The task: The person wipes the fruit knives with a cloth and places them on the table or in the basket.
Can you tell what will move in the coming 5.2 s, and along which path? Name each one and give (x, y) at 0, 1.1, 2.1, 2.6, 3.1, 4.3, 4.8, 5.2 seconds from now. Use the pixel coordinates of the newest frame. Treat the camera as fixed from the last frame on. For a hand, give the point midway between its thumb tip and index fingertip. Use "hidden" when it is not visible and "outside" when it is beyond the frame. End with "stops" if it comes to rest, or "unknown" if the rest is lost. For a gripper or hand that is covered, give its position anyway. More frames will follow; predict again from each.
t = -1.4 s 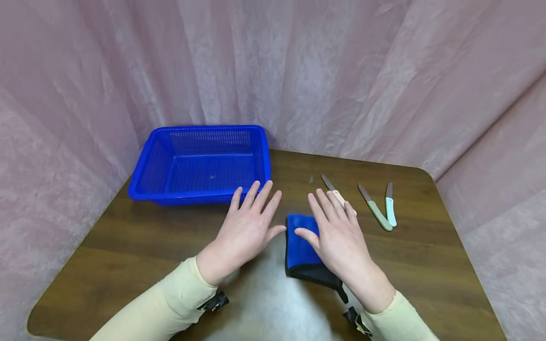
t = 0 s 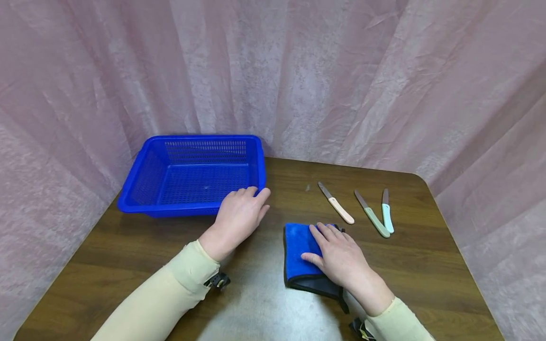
blue cloth with black edging: (309, 256) (309, 256) (316, 259) (328, 261) (339, 262) (369, 270) (374, 270) (374, 270)
left hand: (264, 200) (249, 197) (273, 199) (288, 203) (303, 208) (337, 216) (343, 217) (344, 222)

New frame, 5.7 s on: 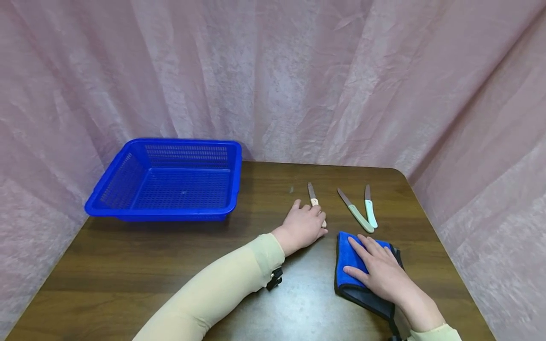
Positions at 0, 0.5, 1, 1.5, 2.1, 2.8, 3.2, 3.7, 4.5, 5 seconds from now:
cream-handled fruit knife: (315, 203) (308, 203) (306, 207) (301, 207) (296, 208) (283, 215) (272, 216) (257, 221) (248, 210) (248, 206)
blue cloth with black edging: (359, 266) (357, 266) (349, 267) (347, 268) (347, 268) (344, 265) (335, 260) (324, 251) (306, 236) (292, 226)
left hand: (322, 223) (302, 216) (296, 208) (290, 209) (286, 214) (273, 222) (261, 223) (246, 227) (238, 217) (239, 214)
right hand: (342, 252) (338, 251) (329, 249) (326, 250) (330, 250) (333, 249) (324, 242) (311, 232) (289, 213) (277, 204)

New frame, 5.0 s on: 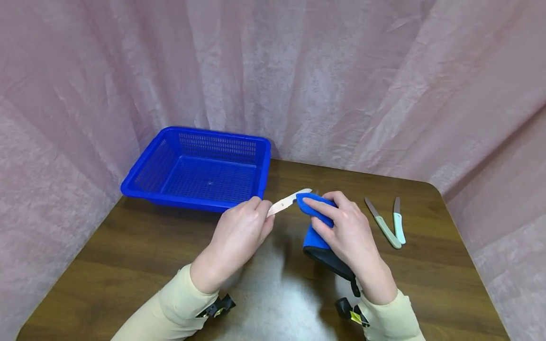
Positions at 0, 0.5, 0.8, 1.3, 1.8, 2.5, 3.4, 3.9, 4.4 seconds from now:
blue cloth with black edging: (321, 232) (315, 232) (313, 234) (315, 235) (324, 231) (335, 228) (312, 236) (319, 233) (327, 229)
right hand: (306, 207) (299, 209) (296, 211) (298, 210) (312, 204) (326, 199) (296, 212) (305, 208) (316, 203)

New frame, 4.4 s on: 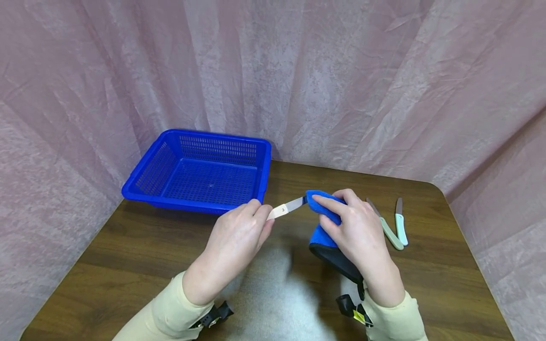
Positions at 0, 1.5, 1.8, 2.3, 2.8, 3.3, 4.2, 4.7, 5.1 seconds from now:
blue cloth with black edging: (328, 231) (336, 230) (336, 231) (334, 232) (332, 233) (330, 234) (314, 240) (314, 241) (318, 238)
left hand: (268, 215) (261, 212) (262, 213) (257, 213) (266, 216) (266, 214) (271, 218) stops
right hand: (317, 205) (327, 201) (326, 202) (324, 203) (322, 204) (318, 206) (297, 216) (296, 216) (303, 212)

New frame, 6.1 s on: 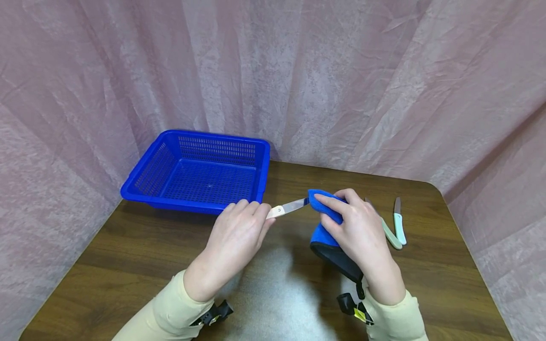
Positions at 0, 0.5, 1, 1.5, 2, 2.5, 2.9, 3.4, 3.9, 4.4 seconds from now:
blue cloth with black edging: (328, 231) (332, 229) (318, 235) (312, 239) (314, 238) (320, 235) (324, 233) (328, 232) (330, 230) (334, 234)
right hand: (318, 204) (322, 201) (304, 209) (294, 215) (297, 213) (305, 208) (309, 206) (315, 204) (321, 203) (323, 206)

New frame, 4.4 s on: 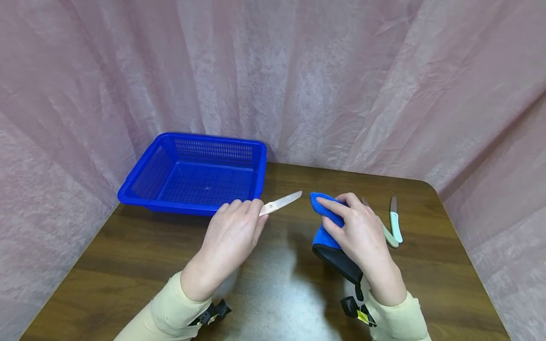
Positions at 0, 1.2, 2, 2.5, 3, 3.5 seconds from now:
cream-handled fruit knife: (270, 207) (242, 193) (222, 179) (212, 173) (205, 168) (197, 167)
blue cloth with black edging: (330, 234) (323, 241) (309, 248) (306, 249) stops
left hand: (259, 214) (234, 200) (213, 187) (204, 180) (198, 174) (190, 174)
right hand: (320, 206) (306, 216) (291, 223) (287, 225) stops

